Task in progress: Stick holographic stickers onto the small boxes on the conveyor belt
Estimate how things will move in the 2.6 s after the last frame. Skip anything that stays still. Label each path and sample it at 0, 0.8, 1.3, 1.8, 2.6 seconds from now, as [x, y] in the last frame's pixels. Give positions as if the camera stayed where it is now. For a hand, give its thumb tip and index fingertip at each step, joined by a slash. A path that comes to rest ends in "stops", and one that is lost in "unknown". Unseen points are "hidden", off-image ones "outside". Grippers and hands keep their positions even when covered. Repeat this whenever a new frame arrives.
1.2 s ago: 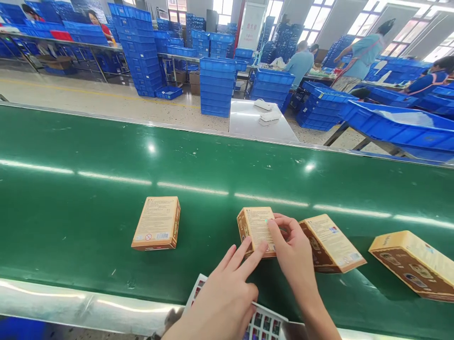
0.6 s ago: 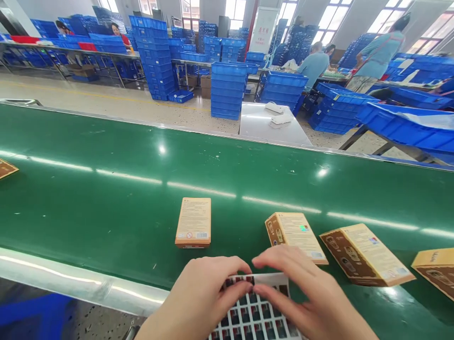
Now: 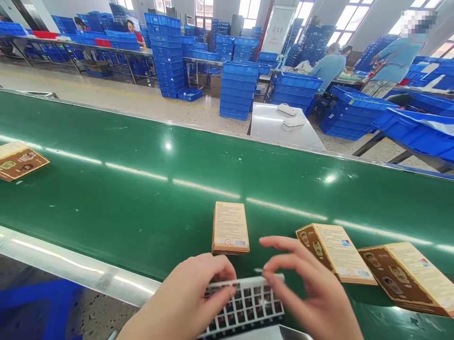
sheet of holographic stickers: [241, 307] [260, 329] [276, 327] [252, 317] [248, 244]
holographic sticker: [259, 271] [269, 226] [285, 230] stops
left hand: [231, 290]/[234, 298] [237, 308]/[246, 319] [255, 304]/[263, 311] [241, 294]/[239, 304] [239, 222]/[239, 226]
right hand: [268, 265]/[266, 271] [268, 221]/[268, 228] [301, 218]/[301, 216] [263, 286]/[269, 301] [260, 225]/[257, 235]

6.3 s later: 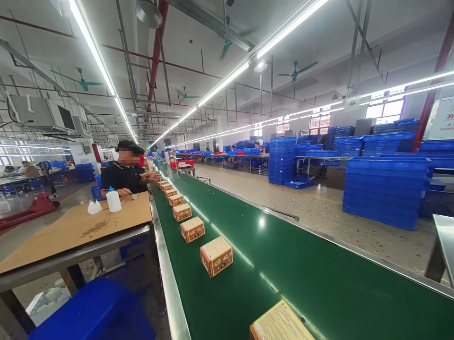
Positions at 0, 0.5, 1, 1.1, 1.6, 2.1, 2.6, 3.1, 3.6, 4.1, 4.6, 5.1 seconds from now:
small brown and cream box: [280, 327] outside outside outside outside outside hidden hidden hidden hidden hidden hidden

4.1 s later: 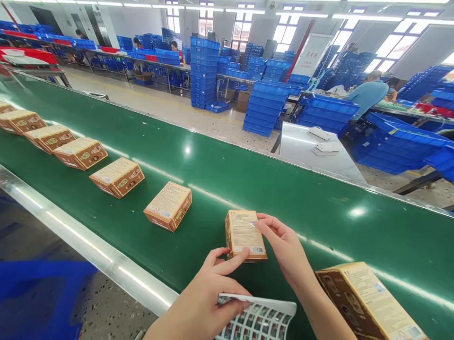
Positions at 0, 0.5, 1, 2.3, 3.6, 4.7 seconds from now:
sheet of holographic stickers: [255, 319] [278, 331] [254, 323] [256, 320] [262, 325] [231, 326]
holographic sticker: [253, 224] [270, 230] [293, 243] [293, 243] [293, 243] hidden
holographic sticker: hidden hidden hidden [251, 228] outside outside
left hand: [244, 303]/[258, 310] [258, 319]/[277, 329] [247, 294]/[257, 304] [240, 310]/[246, 330] [252, 289]/[253, 311] [237, 336]/outside
right hand: [256, 219]/[256, 229] [269, 223]/[280, 223] [275, 290]/[262, 281] [255, 225]/[252, 232] [274, 290]/[260, 271] [263, 226]/[258, 229]

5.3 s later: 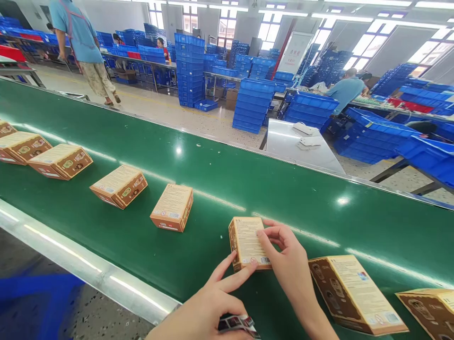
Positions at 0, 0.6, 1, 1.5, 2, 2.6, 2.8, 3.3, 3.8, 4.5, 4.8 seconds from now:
sheet of holographic stickers: [238, 326] [245, 324] [231, 318] [223, 317] [235, 320] [251, 321] [247, 318] [237, 317] [238, 314] [254, 319] [262, 321]
holographic sticker: [260, 233] [365, 278] [365, 278] [365, 278] [365, 278] [365, 278] [365, 278] [365, 278] hidden hidden hidden
holographic sticker: hidden hidden hidden [235, 217] [247, 224] [277, 235] stops
holographic sticker: hidden hidden hidden hidden hidden hidden hidden hidden [240, 217] [262, 227] [422, 285]
left hand: outside [239, 297]/[217, 317] [239, 292]/[220, 303] [214, 290]/[210, 299] [234, 302]/[228, 308] [243, 297]/[233, 309] [237, 288]/[216, 309] [229, 284]/[214, 304] [218, 291]/[221, 299] [248, 307]/[252, 310] [253, 303]/[252, 312]
right hand: [259, 229]/[260, 238] [261, 284]/[251, 280] [253, 283]/[244, 296] [238, 213]/[236, 220] [249, 220]/[248, 226] [280, 222]/[280, 220] [256, 269]/[248, 265] [241, 276]/[233, 287] [248, 216]/[242, 215] [261, 224]/[263, 228] [284, 220]/[290, 217]

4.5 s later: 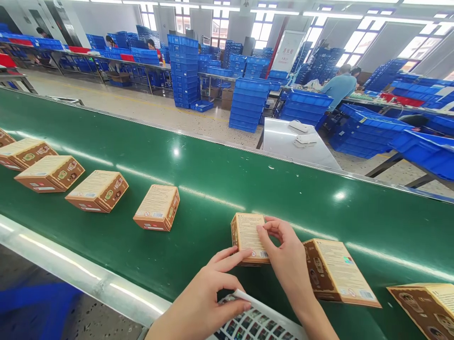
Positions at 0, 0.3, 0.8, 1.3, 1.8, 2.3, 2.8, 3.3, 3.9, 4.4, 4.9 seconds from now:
sheet of holographic stickers: [257, 321] [264, 323] [259, 314] outside [267, 330] [252, 338] [248, 330] [259, 332] [282, 339] [255, 324] [251, 330]
holographic sticker: [260, 229] [418, 282] [418, 282] [418, 282] [418, 282] [418, 282] [418, 282] [418, 282] [418, 282] [418, 282] hidden
holographic sticker: hidden hidden hidden hidden hidden hidden hidden [285, 234] [302, 239] [370, 265] [370, 265]
left hand: [250, 309]/[254, 312] [255, 304]/[254, 314] [231, 276]/[224, 288] [238, 302]/[236, 312] [254, 306]/[255, 315] [240, 307]/[242, 323] [236, 299]/[234, 315] [269, 316]/[257, 319] [296, 332]/[280, 331] [253, 299]/[246, 310] [246, 312]/[240, 324]
right hand: [260, 225]/[263, 228] [283, 219]/[288, 216] [280, 290]/[274, 278] [297, 312]/[286, 294] [274, 312]/[279, 318] [279, 312]/[273, 300] [289, 307]/[280, 316] [280, 228]/[275, 234] [295, 233]/[304, 233] [285, 298]/[274, 294] [283, 242]/[275, 243]

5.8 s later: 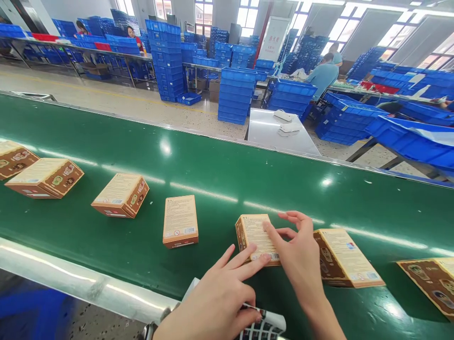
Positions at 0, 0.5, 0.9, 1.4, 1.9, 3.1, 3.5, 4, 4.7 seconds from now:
sheet of holographic stickers: [257, 325] [233, 315] [219, 304] [232, 314] [251, 323] [224, 307] [232, 308] [246, 316] [228, 306]
holographic sticker: [267, 226] [325, 250] [325, 250] [325, 250] [325, 250] [325, 250] hidden hidden hidden
holographic sticker: hidden hidden hidden [238, 223] [255, 229] [304, 247] stops
holographic sticker: hidden hidden hidden hidden hidden [245, 235] [244, 215] [258, 218] [285, 228]
left hand: [261, 319]/[249, 321] [237, 298]/[233, 296] [218, 287]/[216, 292] [224, 299]/[226, 309] [243, 313]/[243, 321] [215, 300]/[208, 302] [228, 297]/[220, 295] [241, 303]/[234, 303] [220, 285]/[214, 296]
right hand: [269, 219]/[280, 214] [257, 286]/[242, 275] [250, 283]/[243, 292] [244, 217]/[238, 214] [256, 224]/[262, 224] [253, 236]/[249, 241] [247, 211]/[243, 212] [258, 212]/[270, 206] [251, 274]/[236, 273]

